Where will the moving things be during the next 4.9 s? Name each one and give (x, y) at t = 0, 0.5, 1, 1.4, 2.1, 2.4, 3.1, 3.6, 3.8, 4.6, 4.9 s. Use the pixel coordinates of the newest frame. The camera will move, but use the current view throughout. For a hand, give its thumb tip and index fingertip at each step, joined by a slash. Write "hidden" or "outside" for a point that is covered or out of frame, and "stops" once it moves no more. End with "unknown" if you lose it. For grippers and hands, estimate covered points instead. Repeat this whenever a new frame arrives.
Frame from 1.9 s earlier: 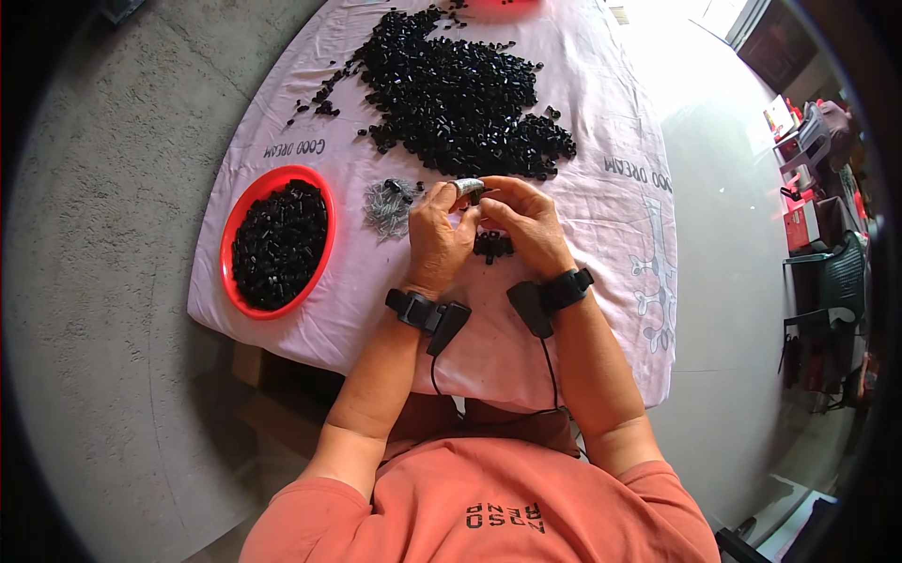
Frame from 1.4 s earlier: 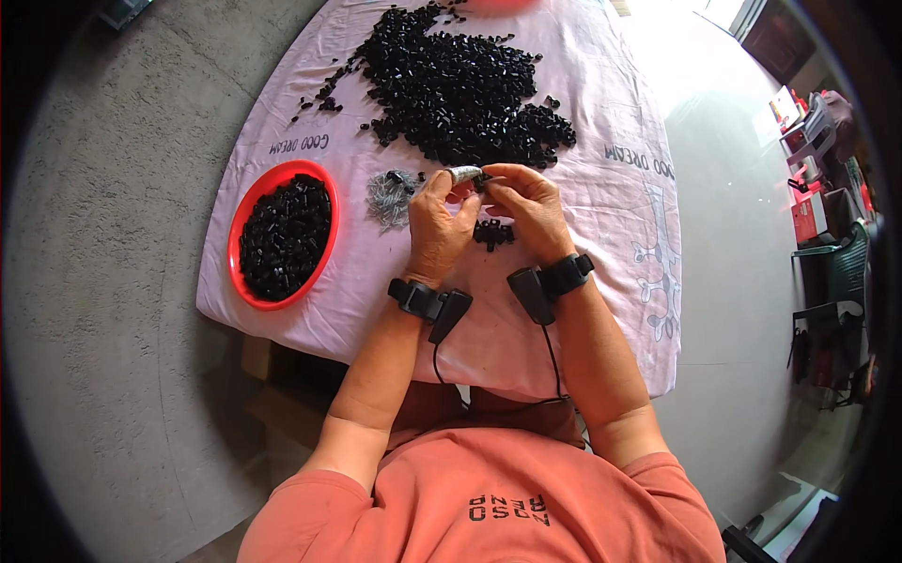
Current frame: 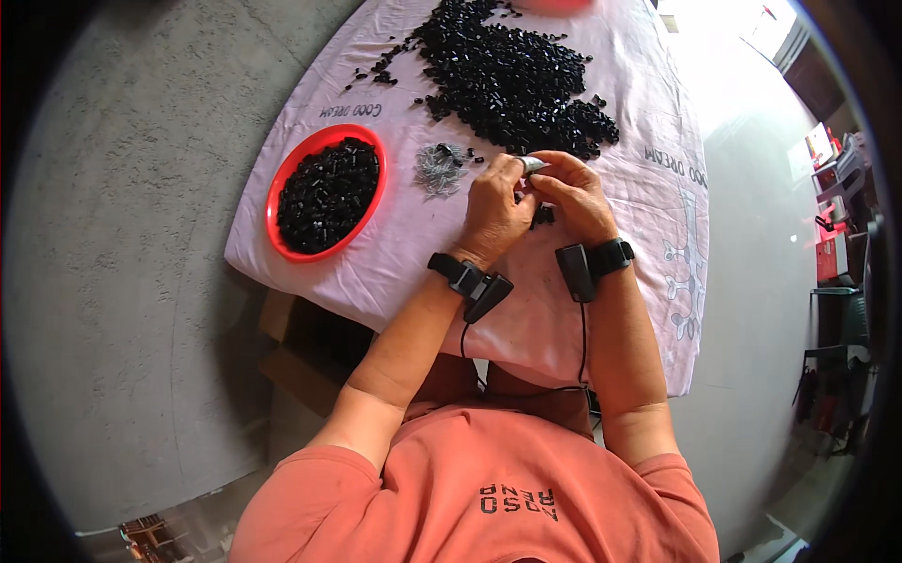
left hand: (531, 189)/(529, 171) (514, 183)/(513, 172) (366, 172)/(355, 170) (386, 152)/(383, 143) (381, 141)/(381, 134) (443, 146)/(443, 140) (445, 142)/(452, 135) (451, 141)/(456, 141) (441, 139)/(445, 142) (462, 150)/(464, 148) (468, 152)/(471, 146)
right hand: (537, 176)/(529, 161) (530, 172)/(520, 160) (533, 172)/(524, 160) (539, 174)/(530, 161) (542, 173)/(529, 163) (518, 214)/(495, 194) (579, 145)/(564, 140) (564, 149)/(554, 145) (560, 148)/(551, 145) (561, 156)/(551, 146) (552, 161)/(540, 148)

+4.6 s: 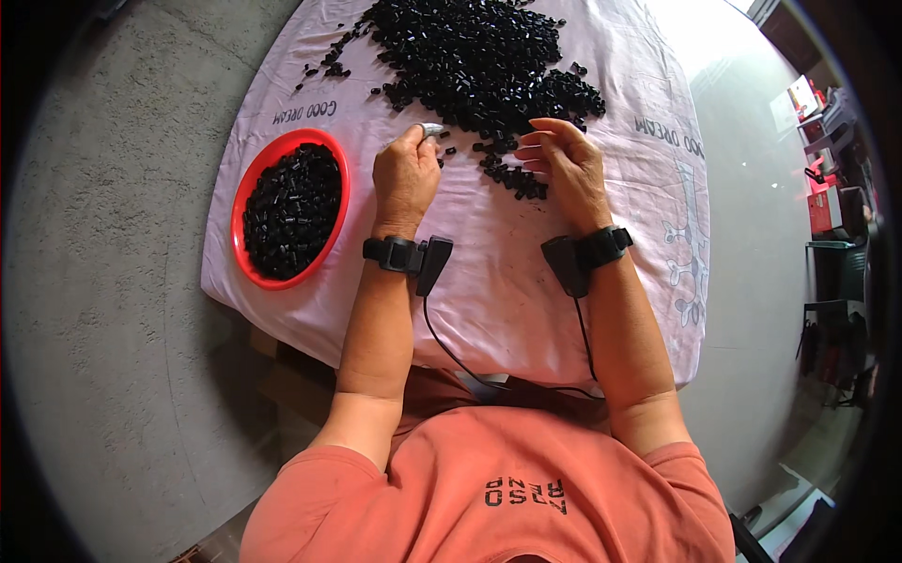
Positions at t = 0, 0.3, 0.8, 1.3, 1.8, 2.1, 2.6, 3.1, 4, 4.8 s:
left hand: (431, 139)/(434, 136) (438, 141)/(441, 134) (471, 147)/(483, 128) (485, 134)/(493, 113) (491, 137)/(503, 117) (479, 137)/(488, 117) (486, 159)/(517, 153) (486, 152)/(500, 133) (491, 152)/(503, 135) (509, 154)/(515, 140)
right hand: (543, 135)/(531, 124) (534, 142)/(520, 128) (551, 142)/(539, 115) (578, 129)/(571, 112) (564, 132)/(555, 114) (571, 135)/(563, 117) (578, 132)/(568, 112) (566, 130)/(560, 122) (553, 148)/(549, 139) (585, 129)/(576, 129)

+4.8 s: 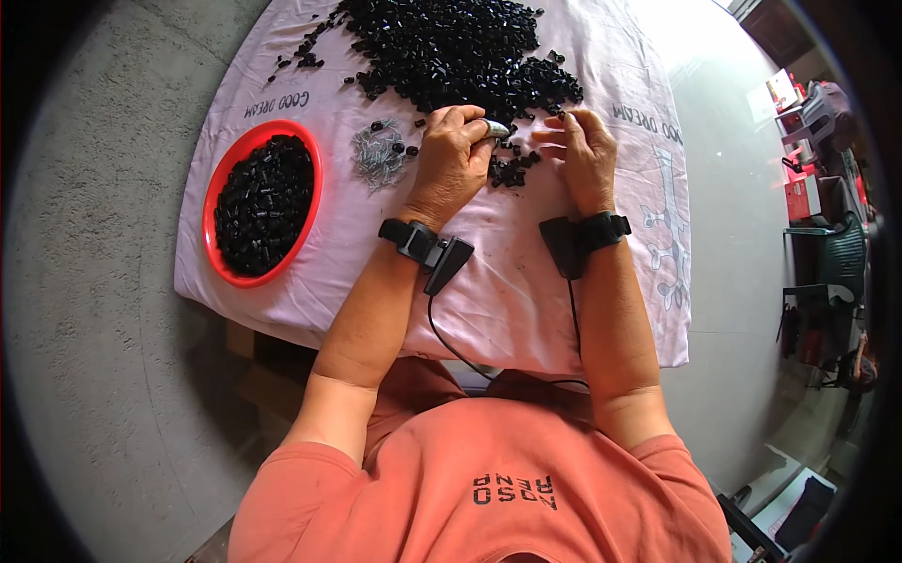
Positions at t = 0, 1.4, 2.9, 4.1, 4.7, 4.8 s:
small black plastic clip: hidden (536, 124) (555, 111) (546, 114) (531, 118) (531, 120)
left hand: (486, 141)/(492, 127) (481, 119)/(486, 109) (506, 146)/(506, 137) (491, 134)/(491, 125) (486, 131)/(492, 112) (486, 131)/(492, 112)
right hand: (564, 115)/(554, 116) (545, 129)/(539, 116) (563, 113)/(553, 105) (548, 119)/(540, 106) (537, 124)/(525, 110) (536, 126)/(524, 112)

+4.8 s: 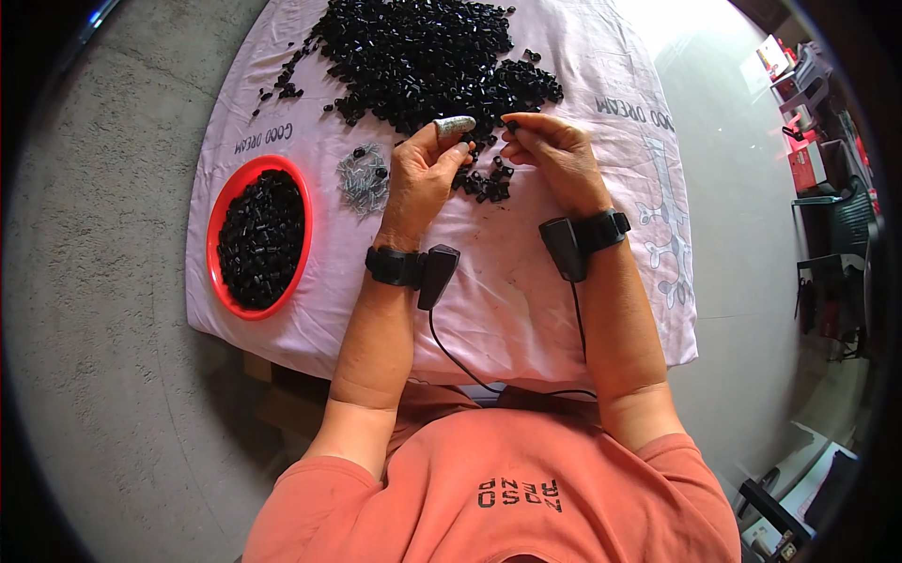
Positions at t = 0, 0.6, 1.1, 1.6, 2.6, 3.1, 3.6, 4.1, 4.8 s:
small black plastic clip: (512, 127) (516, 123) (513, 126) (511, 123) (510, 126) (514, 124) (507, 130) (498, 143) (487, 147)
left hand: (466, 145)/(470, 124) (446, 147)/(445, 131) (447, 143)/(446, 127) (493, 160)/(491, 149) (493, 169)/(494, 158) (499, 172)/(496, 160) (479, 150)/(477, 143) (446, 136)/(448, 125) (473, 139)/(477, 127)
right hand: (517, 132)/(504, 119) (528, 122)/(516, 114) (522, 126)/(514, 118) (520, 128)/(515, 120) (519, 130)/(509, 118) (521, 131)/(512, 118) (513, 134)/(508, 126) (508, 146)/(499, 138) (496, 153)/(492, 144)

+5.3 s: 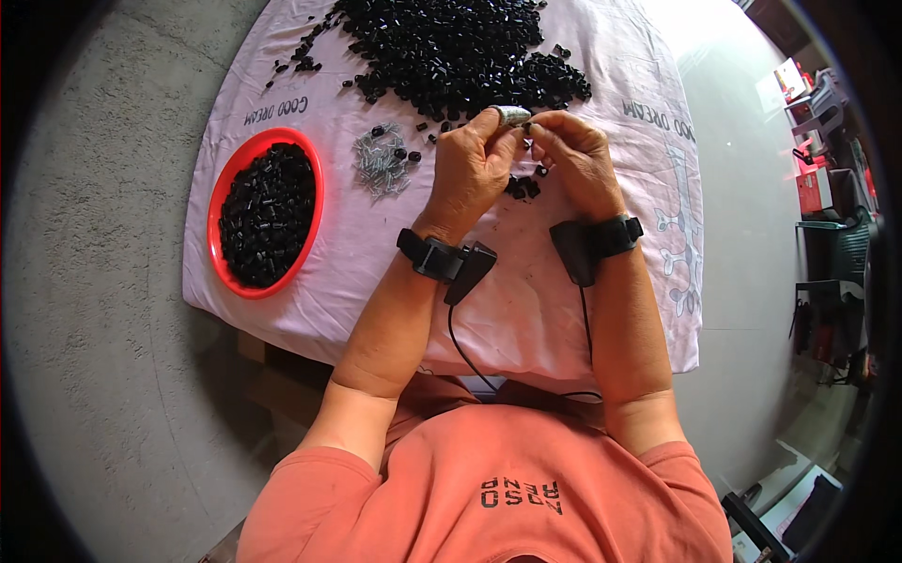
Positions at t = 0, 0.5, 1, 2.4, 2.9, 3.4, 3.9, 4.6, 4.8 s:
small black plastic clip: (527, 128) (526, 133) (524, 131) (510, 138) stops
left hand: (510, 126)/(514, 115) (418, 138)/(413, 130) (415, 142)/(408, 133) (503, 128)/(509, 119) (498, 131)/(500, 128) (501, 132)/(503, 126) stops
right hand: (533, 132)/(528, 127) (538, 126)/(530, 119) (532, 131)/(523, 122) (519, 145)/(507, 136) stops

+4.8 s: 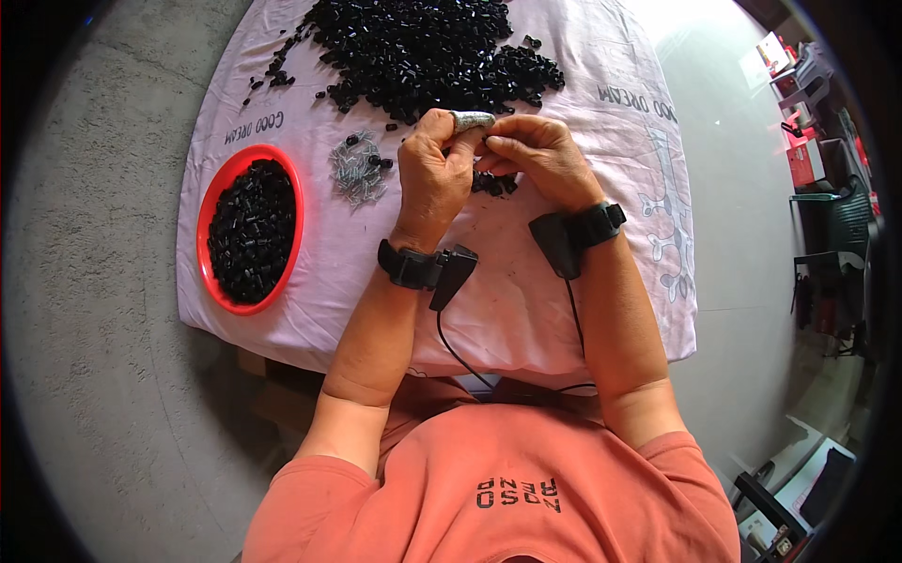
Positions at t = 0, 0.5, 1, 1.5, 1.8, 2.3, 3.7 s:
left hand: (479, 128)/(480, 125) (466, 117)/(466, 114) (403, 131)/(402, 116) (414, 133)/(408, 123) (422, 122)/(423, 116) (451, 123)/(465, 111) (481, 140)/(485, 129)
right hand: (492, 140)/(482, 132) (498, 138)/(489, 136) (509, 125)/(500, 129) (506, 127)/(496, 131) (504, 129)/(495, 133) stops

